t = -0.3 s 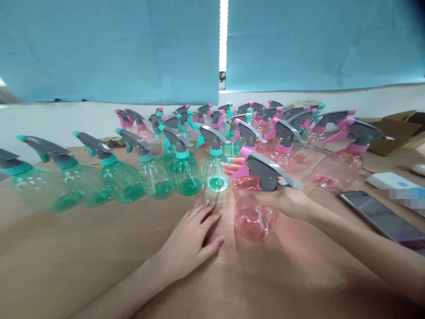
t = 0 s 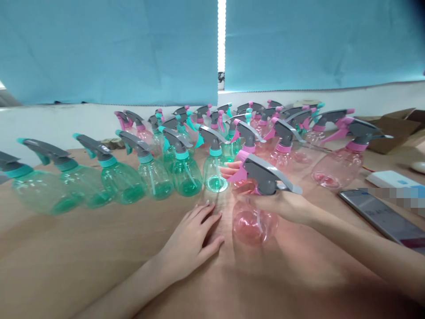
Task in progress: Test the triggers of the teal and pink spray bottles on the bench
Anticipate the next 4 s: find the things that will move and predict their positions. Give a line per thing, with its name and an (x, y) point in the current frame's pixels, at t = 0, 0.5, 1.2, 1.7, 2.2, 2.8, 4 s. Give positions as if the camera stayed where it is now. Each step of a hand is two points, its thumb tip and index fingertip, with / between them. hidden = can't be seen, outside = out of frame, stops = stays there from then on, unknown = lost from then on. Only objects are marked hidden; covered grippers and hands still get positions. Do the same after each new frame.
pink spray bottle with gray head: (258, 202) (257, 213) (257, 212) (257, 213) (257, 212) stops
right hand: (244, 202)/(226, 188) (238, 210)/(226, 197) (243, 208)/(241, 206) (252, 210)/(268, 210) unknown

